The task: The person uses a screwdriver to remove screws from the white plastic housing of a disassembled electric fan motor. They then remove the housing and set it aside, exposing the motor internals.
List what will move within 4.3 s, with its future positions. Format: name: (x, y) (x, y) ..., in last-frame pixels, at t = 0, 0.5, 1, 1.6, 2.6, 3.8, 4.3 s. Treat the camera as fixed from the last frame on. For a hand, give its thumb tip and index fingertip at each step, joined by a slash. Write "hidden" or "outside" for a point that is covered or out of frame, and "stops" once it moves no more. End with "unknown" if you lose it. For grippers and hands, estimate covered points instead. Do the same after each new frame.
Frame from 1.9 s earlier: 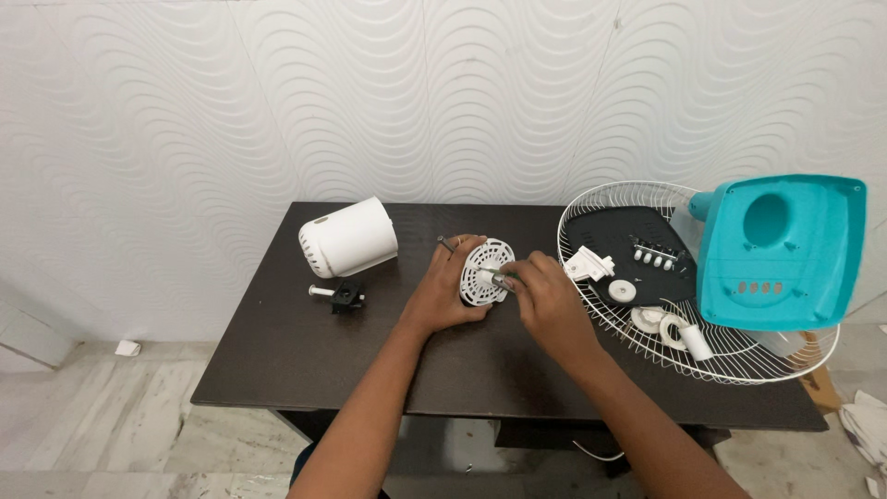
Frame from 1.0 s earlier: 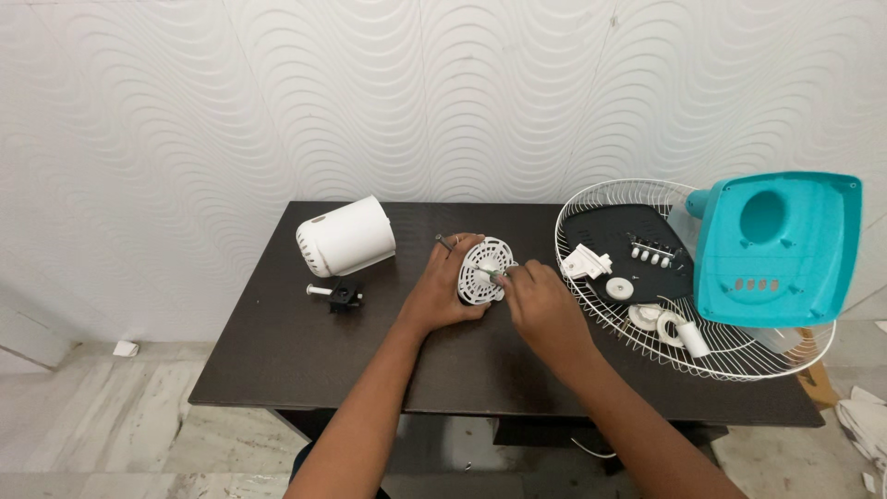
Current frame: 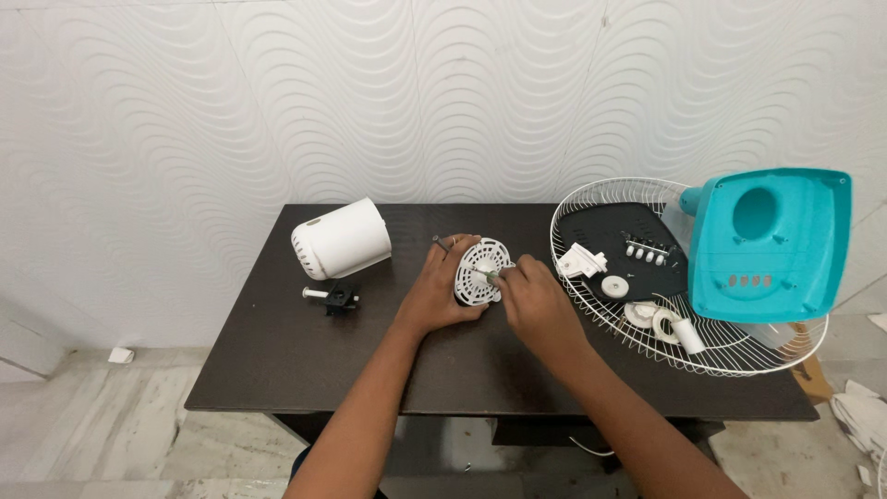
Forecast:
white round vented motor cover: (481, 272) (485, 272) (476, 271) (472, 266) (468, 261) (456, 258) (466, 263)
small green-handled screwdriver: (496, 274) (519, 256) (487, 294) (552, 286) (539, 309) (501, 297) hidden
left hand: (483, 310)/(477, 239) (486, 311)/(479, 239) (484, 307)/(479, 240) (482, 300)/(458, 233) (479, 297)/(451, 229) (484, 285)/(436, 246) (498, 303)/(442, 271)
right hand: (495, 283)/(502, 275) (513, 257)/(520, 260) (478, 280)/(483, 270) (530, 267)/(531, 263) (557, 288)/(547, 287) (470, 305)/(483, 264) (493, 281)/(491, 259)

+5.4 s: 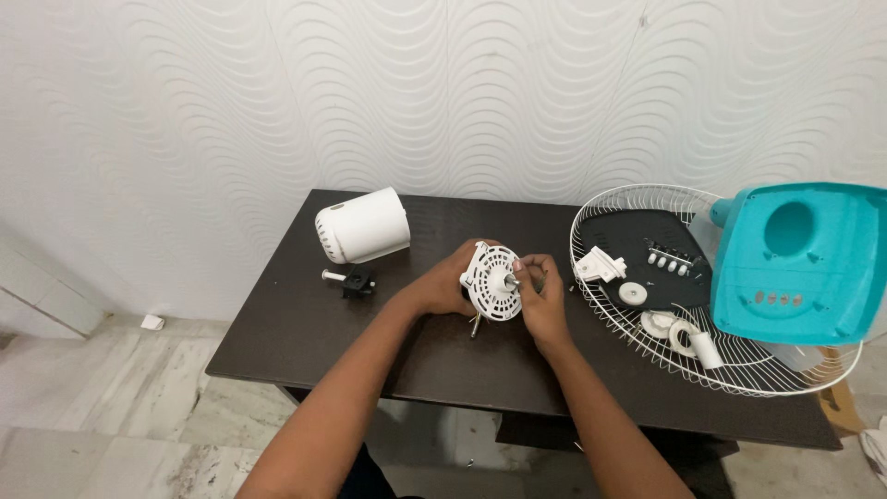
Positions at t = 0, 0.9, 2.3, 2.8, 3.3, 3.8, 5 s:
white round vented motor cover: (495, 281) (482, 268) (487, 273) (487, 272) (485, 278) (554, 256) (489, 275)
metal fan motor with shaft: (478, 284) (470, 273) (465, 276) (462, 278) (459, 284) stops
small green-handled screwdriver: hidden (512, 297) (516, 301) (523, 293) (524, 293) hidden (539, 288)
left hand: (482, 317)/(501, 250) (484, 279)/(475, 243) (489, 301)/(472, 252) (472, 306)/(464, 262) (477, 320)/(466, 267) (472, 316)/(462, 256) (476, 322)/(462, 257)
right hand: (517, 264)/(517, 264) (485, 283)/(495, 260) (487, 279)/(498, 261) (494, 279)/(497, 266) (494, 278)/(489, 276) (567, 258)/(547, 255) (495, 292)/(496, 265)

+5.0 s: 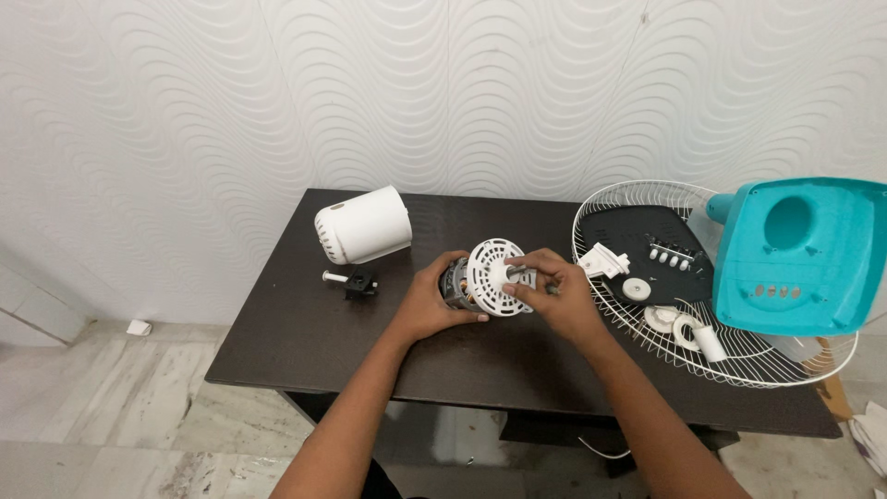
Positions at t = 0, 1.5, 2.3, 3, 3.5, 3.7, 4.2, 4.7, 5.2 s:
white round vented motor cover: (499, 276) (500, 283) (509, 287) stops
metal fan motor with shaft: (462, 284) (498, 288) (502, 292) (502, 290) (508, 293) stops
left hand: (487, 323)/(470, 257) (502, 327)/(491, 257) (505, 344)/(511, 234) (513, 335)/(511, 234) (492, 314)/(431, 246) (477, 296)/(445, 269) (491, 286)/(491, 263) (492, 286)/(491, 262) (494, 274)/(495, 264)
right hand: (506, 293)/(506, 266) (497, 327)/(511, 290) (503, 321)/(520, 282) (507, 318)/(526, 280) (506, 321)/(530, 278) (508, 319)/(532, 275) (510, 318)/(533, 273) (507, 318)/(525, 271) (506, 318)/(525, 273)

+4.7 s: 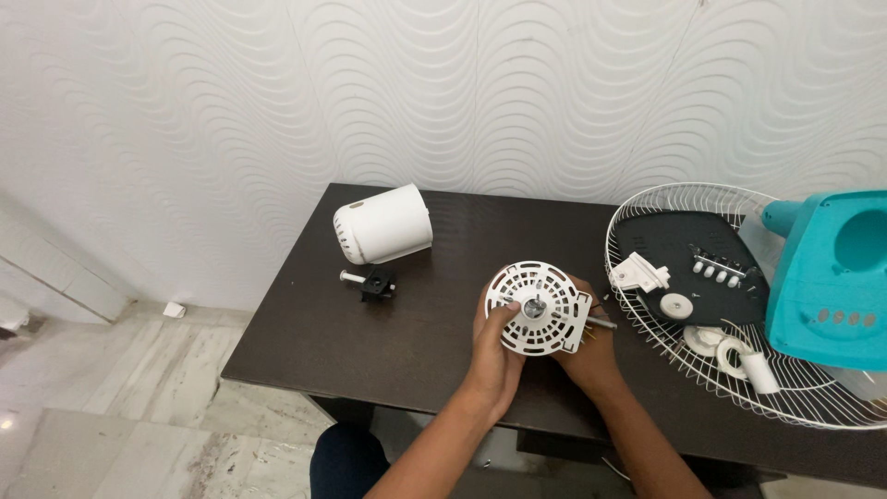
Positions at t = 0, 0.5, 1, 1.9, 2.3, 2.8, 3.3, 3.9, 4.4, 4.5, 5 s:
metal fan motor with shaft: (535, 310) (534, 310) (526, 316) (523, 313) (526, 312) (525, 312) (524, 310) (524, 308) (521, 310) (534, 301) (524, 296)
left hand: (514, 303)/(515, 273) (518, 290)/(519, 276) (547, 373)/(493, 257) (540, 360)/(515, 253) (544, 361)/(517, 253) (543, 359)/(516, 253) (546, 358)/(516, 255) (544, 355)/(515, 254) (539, 362)/(500, 251) (511, 312)/(476, 238) (488, 293)/(492, 265)

